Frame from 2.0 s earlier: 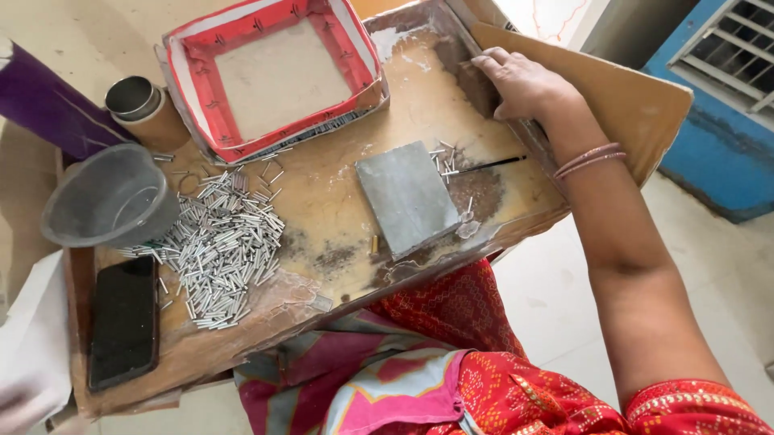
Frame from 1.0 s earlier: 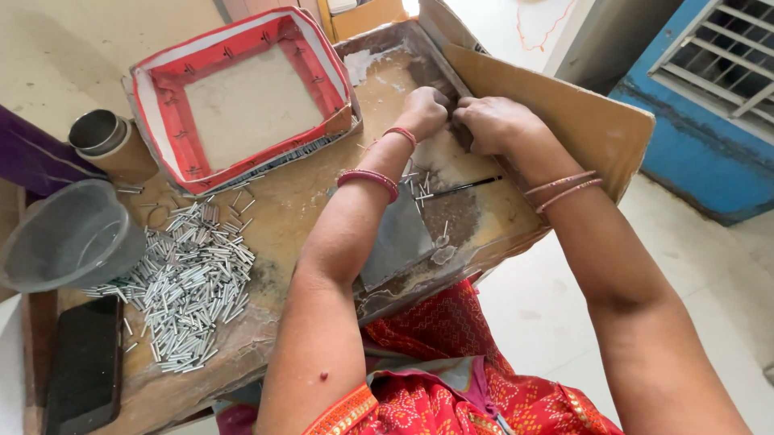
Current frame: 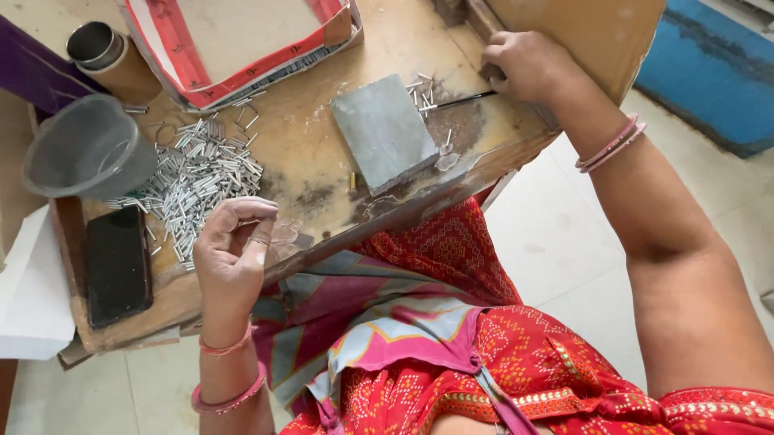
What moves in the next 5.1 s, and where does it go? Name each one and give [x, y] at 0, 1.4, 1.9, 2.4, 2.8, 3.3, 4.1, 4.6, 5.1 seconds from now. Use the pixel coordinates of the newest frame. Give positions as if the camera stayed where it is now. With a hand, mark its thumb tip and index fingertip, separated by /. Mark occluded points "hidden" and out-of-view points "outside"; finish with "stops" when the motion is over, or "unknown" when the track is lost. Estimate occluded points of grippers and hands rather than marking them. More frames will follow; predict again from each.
stack of brown strips: [492, 73] [318, 167] [292, 176] [280, 173] [297, 175] [322, 175] [332, 182] [329, 176] [316, 191]
left hand: [271, 219]/[270, 213] [269, 193]/[251, 179] [220, 231]/[211, 229] [221, 226]/[211, 225] [230, 221]/[223, 221] [354, 210]/[337, 197] [284, 181]/[287, 175] [300, 129]/[329, 123] [326, 192]/[322, 171]
right hand: [494, 81]/[486, 69] [348, 172]/[332, 142] [303, 174]/[326, 142] [335, 161]/[286, 188] [329, 183]/[313, 171] [339, 180]/[328, 166] [351, 186]/[341, 171] [348, 197]/[322, 162] [352, 189]/[348, 174]

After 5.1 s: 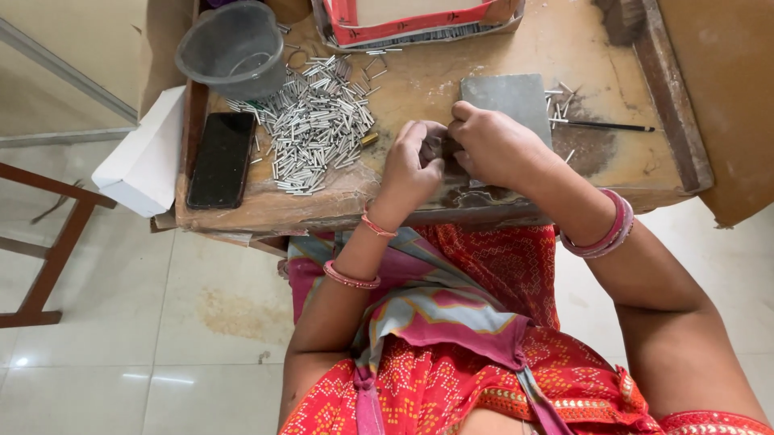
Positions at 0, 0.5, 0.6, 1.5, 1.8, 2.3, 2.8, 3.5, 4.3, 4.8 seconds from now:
stack of brown strips: [439, 147] [446, 149] [443, 142] [453, 147] [452, 138] [456, 143] stops
small brass tube: [369, 140] [369, 140] [369, 140] [369, 140] [391, 132] [427, 120] [500, 104] [490, 111] [508, 108] [508, 108]
small white scrap of film: hidden hidden hidden hidden hidden hidden hidden hidden outside [470, 99]
left hand: [435, 153]/[439, 131] [462, 160]/[456, 141] [452, 150]/[444, 128] [436, 74]/[454, 68] [418, 106]/[416, 101] [423, 129]/[424, 117] [488, 109]/[509, 85] [495, 111]/[500, 85] [494, 92]/[500, 45] [409, 139]/[406, 117]
right hand: [461, 159]/[461, 142] [456, 88]/[451, 69] [447, 106]/[442, 94] [455, 141]/[443, 128] [465, 156]/[464, 148] [543, 130]/[543, 118] [578, 80]/[583, 71] outside outside [472, 102]/[476, 94]

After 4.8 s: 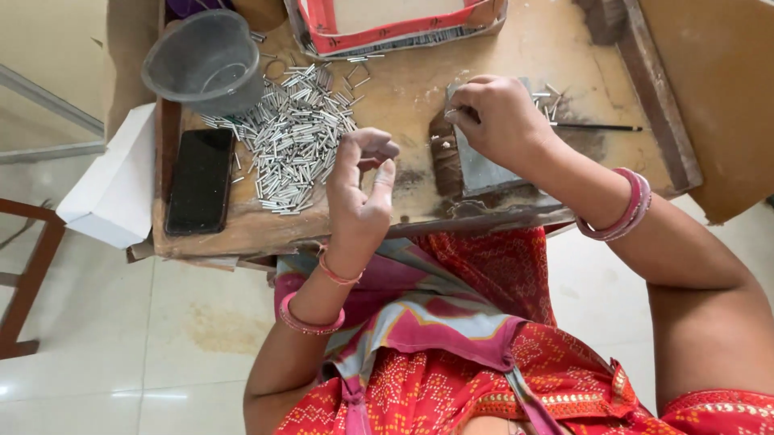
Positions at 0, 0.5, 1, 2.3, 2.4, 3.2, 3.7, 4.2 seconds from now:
small white scrap of film: [451, 114] [446, 150] hidden [549, 181] [551, 181] [556, 176] [557, 176] [479, 181]
left hand: [390, 162]/[385, 141] [381, 160]/[374, 145] [380, 162]/[374, 150] [505, 216]/[443, 139] [505, 210]/[451, 132] [512, 197]/[450, 113] [501, 185]/[448, 110] [403, 138]/[422, 119]
right hand: [452, 117]/[457, 109] [453, 156]/[451, 149] [454, 125]/[448, 117] [550, 181]/[552, 180] [548, 186]/[554, 181] [555, 176]/[563, 171] [554, 181]/[561, 174] [480, 192]/[482, 181]

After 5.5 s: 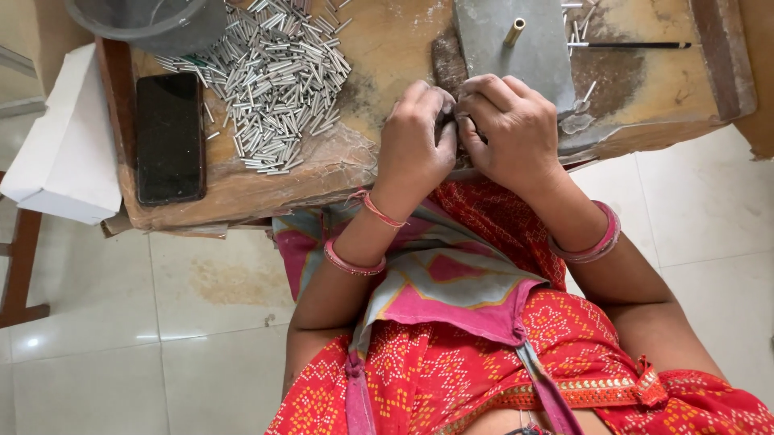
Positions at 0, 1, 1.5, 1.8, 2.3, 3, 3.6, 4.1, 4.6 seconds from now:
small white scrap of film: hidden [461, 166] [474, 174] [463, 168] [479, 163] [479, 154] [475, 161] [495, 173] [494, 172]
left hand: [450, 122]/[450, 104] [421, 145]/[426, 137] [459, 177]/[466, 173] [456, 172]/[453, 171] [342, 123]/[347, 114] [396, 135]/[399, 129] [465, 180]/[471, 168] [467, 190]/[460, 183] [468, 189]/[457, 187]
right hand: [463, 119]/[461, 104] [463, 172]/[464, 163] [480, 184]/[470, 178] [462, 180]/[476, 158] [483, 163]/[481, 157] [479, 159]/[480, 154] [491, 166]/[486, 159] [498, 186]/[501, 184] [500, 187]/[498, 180]

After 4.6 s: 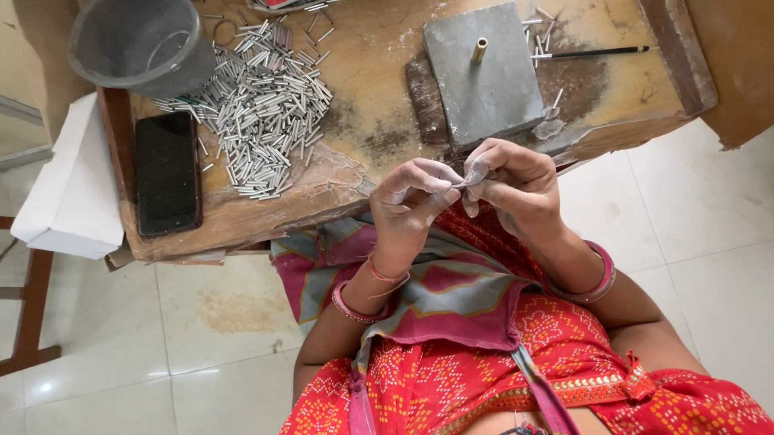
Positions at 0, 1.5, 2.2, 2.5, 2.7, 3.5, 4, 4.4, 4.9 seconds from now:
small white scrap of film: [474, 173] [459, 162] [464, 179] [466, 174] [468, 170] [476, 154] [495, 86] [474, 114] [450, 146]
left hand: [452, 191]/[440, 190] [443, 177]/[435, 179] [439, 182]/[435, 191] [437, 180]/[437, 181] unknown
right hand: [481, 187]/[478, 179] [463, 176]/[464, 167] [463, 184]/[472, 173] [497, 212]/[495, 202] [563, 208]/[541, 181] [479, 165]/[479, 146] [488, 92]/[489, 87] [416, 132]/[411, 116] [416, 133]/[414, 122]

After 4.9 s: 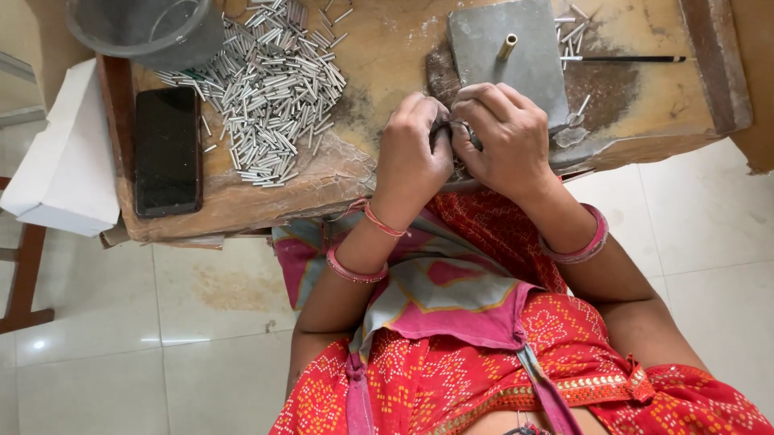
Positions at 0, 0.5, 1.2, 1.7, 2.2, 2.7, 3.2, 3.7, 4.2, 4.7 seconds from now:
small white scrap of film: [493, 141] [467, 169] [487, 179] [478, 179] [504, 161] [501, 149] [496, 162] [520, 169] [519, 168] [525, 166]
left hand: [440, 131]/[443, 117] [418, 131]/[421, 111] [471, 185]/[481, 175] [472, 181]/[470, 176] [335, 127]/[336, 119] [480, 160]/[487, 151] [488, 180]/[498, 166] [494, 185]/[485, 179] [496, 182]/[484, 179] [496, 179]/[488, 175]
right hand: [459, 126]/[460, 113] [466, 185]/[465, 171] [493, 190]/[484, 180] [483, 186]/[489, 175] [507, 162]/[507, 160] [507, 159]/[499, 155] [511, 179]/[499, 163] [526, 179]/[528, 176] [520, 177]/[522, 169] [525, 179]/[530, 155]

